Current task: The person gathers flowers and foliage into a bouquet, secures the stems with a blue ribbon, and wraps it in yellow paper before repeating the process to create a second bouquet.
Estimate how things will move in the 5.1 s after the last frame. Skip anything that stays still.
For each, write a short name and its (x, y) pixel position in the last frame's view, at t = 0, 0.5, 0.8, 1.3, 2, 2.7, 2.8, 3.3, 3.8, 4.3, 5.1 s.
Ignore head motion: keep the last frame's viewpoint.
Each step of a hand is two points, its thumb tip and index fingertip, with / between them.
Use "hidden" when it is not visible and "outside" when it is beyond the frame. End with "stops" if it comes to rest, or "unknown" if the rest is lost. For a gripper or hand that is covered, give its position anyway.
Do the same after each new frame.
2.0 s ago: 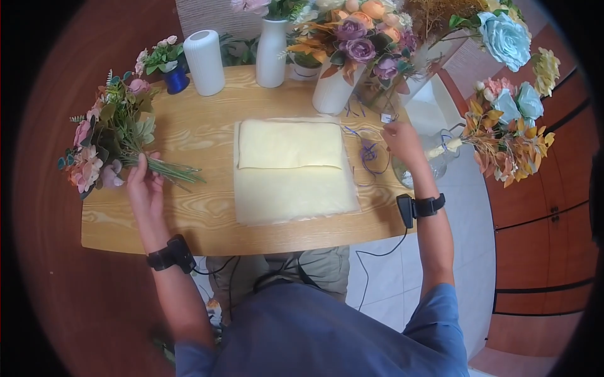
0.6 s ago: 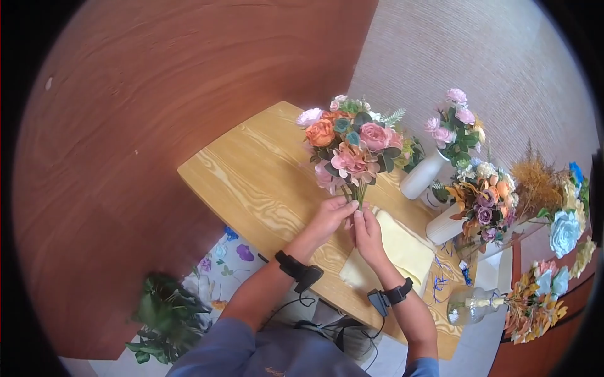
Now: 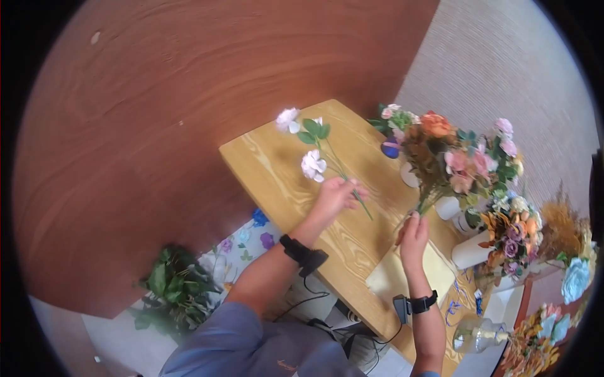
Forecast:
mixed flower bunch with orange roses: (444, 165) (435, 165) (438, 168) (441, 168) (414, 159) (395, 155) (392, 155) (359, 142) (321, 106) (303, 88) (287, 55)
pale pink rose stem: (316, 146) (271, 137) (269, 151) stops
pink and cream flower sprigs: hidden hidden hidden hidden (449, 167) (433, 159) (432, 160) (435, 158) (417, 155) (396, 155) (315, 120)
pink lavender sprig: hidden (388, 145) (389, 143) (393, 139) (362, 143) (331, 160) (330, 164) (303, 138) (272, 108) (259, 80) (237, 49)
white daisy and greenery sprig: hidden hidden hidden hidden hidden hidden hidden (406, 116) (364, 91) (341, 96) (337, 69)
left hand: (353, 180)/(359, 184) (285, 162)/(285, 171) (281, 167)/(281, 178) (278, 168)/(278, 176) (402, 208)/(405, 214) (384, 204)/(392, 204) (384, 203)/(392, 202) (378, 195)/(384, 188) (337, 159)/(342, 150) (297, 129)/(302, 129) (283, 105)/(288, 102)
right hand: (415, 214)/(409, 222) (412, 219)/(405, 226) (414, 222)/(408, 228) (418, 221)/(407, 224) (404, 218)/(393, 222) (394, 217)/(391, 215) (394, 216)/(392, 215) (404, 216)/(403, 214) (408, 214)/(402, 212) (410, 208)/(404, 211) (315, 149)/(318, 154)

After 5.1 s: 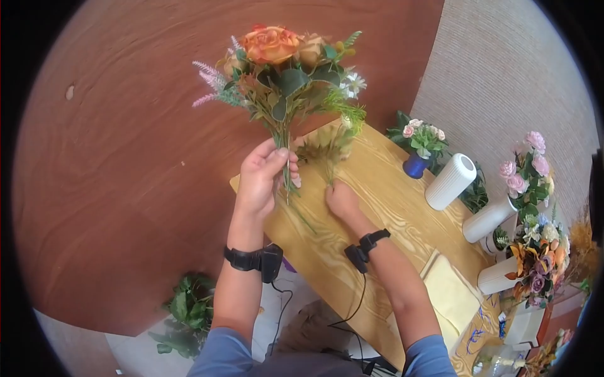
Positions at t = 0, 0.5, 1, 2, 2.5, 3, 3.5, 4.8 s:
mixed flower bunch with orange roses: (281, 85) (281, 100) (317, 118) (412, 164) (432, 178) (471, 183) (472, 185) (517, 200)
pink and cream flower sprigs: (328, 149) (324, 151) (303, 151) stops
pink lavender sprig: (219, 87) (223, 102) (260, 118) (356, 142) (389, 155) (368, 169) (312, 177) (316, 198)
white daisy and greenery sprig: (345, 96) (332, 104) (371, 130) hidden hidden (436, 150) (429, 156) (387, 177)
yellow-orange leaf sprig: hidden hidden hidden hidden (438, 142) (435, 170) (435, 174) (483, 195)
left hand: (284, 150)/(290, 143) (282, 157)/(287, 152) (322, 175)/(325, 168) (394, 220)/(393, 207) (403, 228)/(411, 223) (393, 225)/(398, 221) (346, 210)/(345, 218) (390, 231)/(390, 229)
right hand: (330, 181)/(334, 185) (333, 183)/(335, 190) (339, 210)/(344, 217) (404, 236)/(401, 235) (393, 253)/(392, 251) (424, 244)/(424, 235) (428, 253)/(428, 240) (456, 254)/(454, 242)

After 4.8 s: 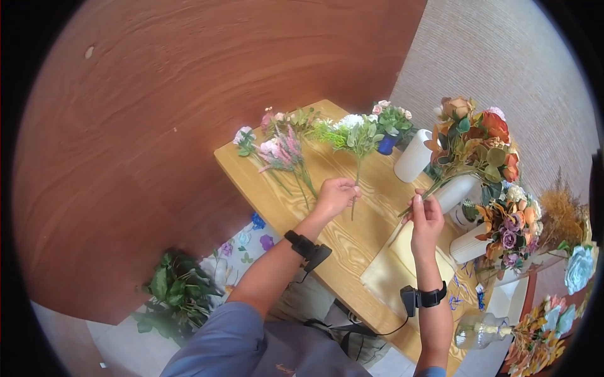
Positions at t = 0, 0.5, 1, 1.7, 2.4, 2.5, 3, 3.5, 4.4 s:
mixed flower bunch with orange roses: (470, 149) (463, 151) (440, 144) (397, 135) (448, 150) (452, 152) (429, 147) (442, 154) (430, 147)
white daisy and greenery sprig: (353, 137) (333, 131) (327, 143) stops
yellow-orange leaf sprig: (438, 146) (429, 149) (410, 146) (389, 153) (368, 161) (361, 164) (330, 175) stops
small white flower stem: hidden hidden hidden hidden (405, 134) (410, 135) (388, 133) (373, 133) (355, 132)
left hand: (358, 187)/(358, 186) (345, 175)/(341, 176) (388, 186)/(387, 187) (391, 194)/(392, 191) (412, 213)/(413, 208) (413, 213)/(413, 208) (395, 204)/(395, 200) (384, 193)/(384, 192) (410, 225)/(404, 229)
right hand: (418, 197)/(415, 190) (412, 202)/(410, 195) (400, 203)/(397, 194) (404, 205)/(399, 203) (387, 209)/(383, 212) (393, 204)/(387, 204) (393, 197)/(384, 201) (414, 192)/(410, 189) (414, 192)/(411, 189)

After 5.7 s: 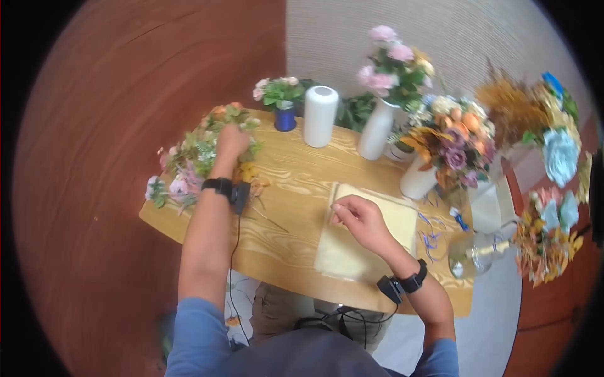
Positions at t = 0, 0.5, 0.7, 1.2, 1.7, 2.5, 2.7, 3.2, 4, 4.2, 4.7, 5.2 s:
yellow-orange leaf sprig: (249, 177) (249, 177) (249, 177) (249, 177) (249, 177) (249, 177) (249, 177) (240, 184) (205, 154) (175, 152) (185, 161) (189, 159)
left hand: (248, 129)/(241, 138) (318, 192)/(314, 189) (343, 230)/(345, 215) (343, 237)/(344, 225) (342, 235)/(342, 224) (330, 229)/(331, 222) (276, 216)/(280, 215) (263, 217)/(266, 217) (215, 194)/(218, 181) (196, 185)/(197, 174) (200, 200)/(201, 199) (273, 141)/(271, 138)
right hand: (339, 207)/(336, 207) (373, 238)/(378, 229) (384, 246)/(390, 236) (386, 233)/(391, 234) (377, 237)/(385, 238) stops

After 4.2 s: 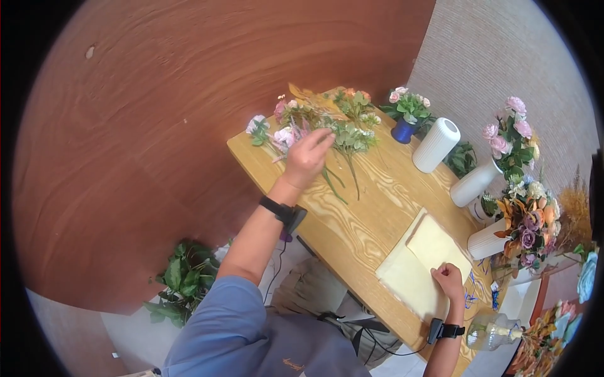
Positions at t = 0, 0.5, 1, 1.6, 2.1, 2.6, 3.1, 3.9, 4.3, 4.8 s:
yellow-orange leaf sprig: (310, 106) (304, 119) stops
wrapped pink and yellow bouquet: (512, 135) (512, 135) (512, 135) (512, 135) (514, 137) (519, 122) (523, 80) (468, 129) (483, 133) (452, 131)
blue ribbon: hidden hidden hidden hidden hidden hidden (520, 138) (459, 213) (469, 214) (455, 219)
left hand: (324, 146)/(334, 136) (305, 160)/(305, 160) (408, 147)/(405, 143) (500, 168)/(492, 154) (506, 160)/(505, 149) (515, 140)/(513, 130) (528, 100)/(527, 94) (467, 151)/(469, 146) (455, 169)/(462, 162) (455, 199)/(458, 200)
right hand: (433, 271)/(440, 276) (434, 272)/(440, 277) (435, 270)/(440, 275) (436, 270)/(442, 276) (437, 270)/(443, 275) (437, 270)/(442, 275) (436, 271)/(441, 277) (450, 227)/(454, 222) (469, 219)/(455, 220) (448, 229)/(442, 234)

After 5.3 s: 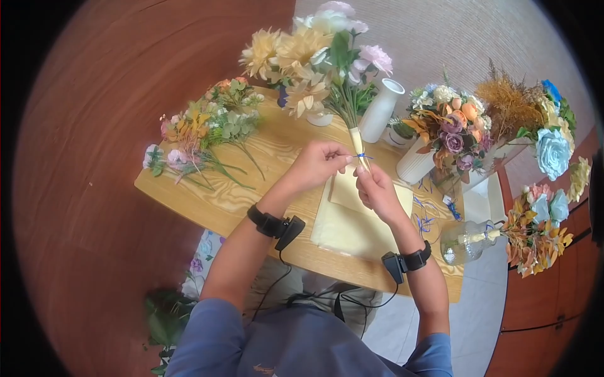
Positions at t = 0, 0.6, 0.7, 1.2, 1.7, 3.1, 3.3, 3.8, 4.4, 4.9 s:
wrapped pink and yellow bouquet: (326, 75) (328, 81) (329, 80) (325, 81) (306, 87) (347, 83) (331, 80) (303, 92) (310, 87) (302, 91)
blue ribbon: (360, 156) (365, 157) (364, 159) (358, 171) (355, 174) (323, 140) (340, 152) (368, 155) (393, 175) (446, 232)
left hand: (349, 159)/(350, 161) (356, 158)/(359, 162) (344, 144)/(346, 150) (355, 155)/(354, 160) (350, 149)/(347, 154) (320, 138)/(321, 140) (335, 156)/(335, 146) (353, 161)/(361, 155) (344, 167)/(354, 161) (336, 162)/(346, 153)
right hand: (360, 167)/(356, 177) (361, 170)/(370, 178) (360, 170)/(369, 179) (355, 173)/(356, 180) (350, 178)/(355, 185) (368, 170)/(368, 183) (360, 173)/(360, 184) (343, 188)/(341, 183) (399, 169)/(397, 173) (451, 220)/(454, 219)

